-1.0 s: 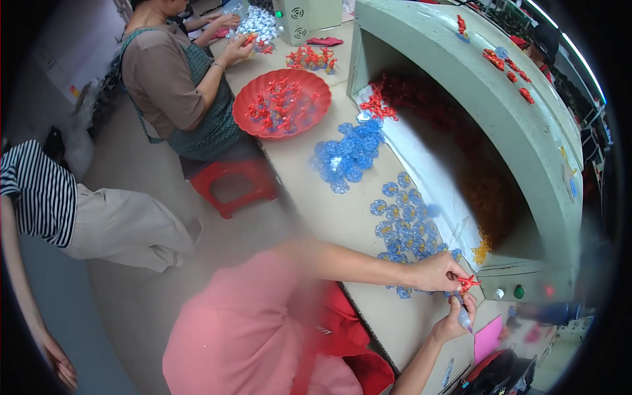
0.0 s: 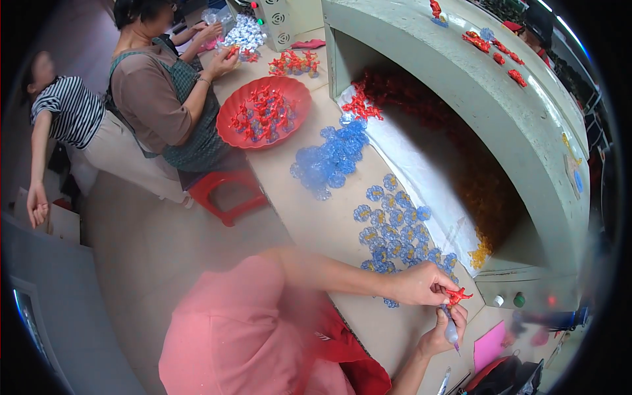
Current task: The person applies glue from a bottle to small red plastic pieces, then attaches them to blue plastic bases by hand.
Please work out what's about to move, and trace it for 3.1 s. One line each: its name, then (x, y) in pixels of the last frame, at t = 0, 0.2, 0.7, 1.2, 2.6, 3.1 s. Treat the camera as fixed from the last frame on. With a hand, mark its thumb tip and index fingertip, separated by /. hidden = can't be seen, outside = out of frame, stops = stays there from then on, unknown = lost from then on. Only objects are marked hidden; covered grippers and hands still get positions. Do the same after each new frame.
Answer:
red plastic figure on blue base: (454, 297) (453, 298) (446, 296) (446, 296) (450, 311) (349, 127)
small glue bottle with purple tip: (451, 332) (450, 332) (445, 335) (443, 335) (437, 350) (441, 333)
left hand: (445, 299)/(457, 290) (442, 299)/(456, 291) (437, 298)/(448, 287) (431, 296)/(445, 283) (441, 318)/(457, 310) (353, 142)/(354, 122)
right hand: (441, 311)/(451, 311) (439, 311)/(450, 312) (433, 310)/(444, 308) (432, 311)/(449, 311) (437, 327)/(451, 330) (436, 311)/(458, 307)

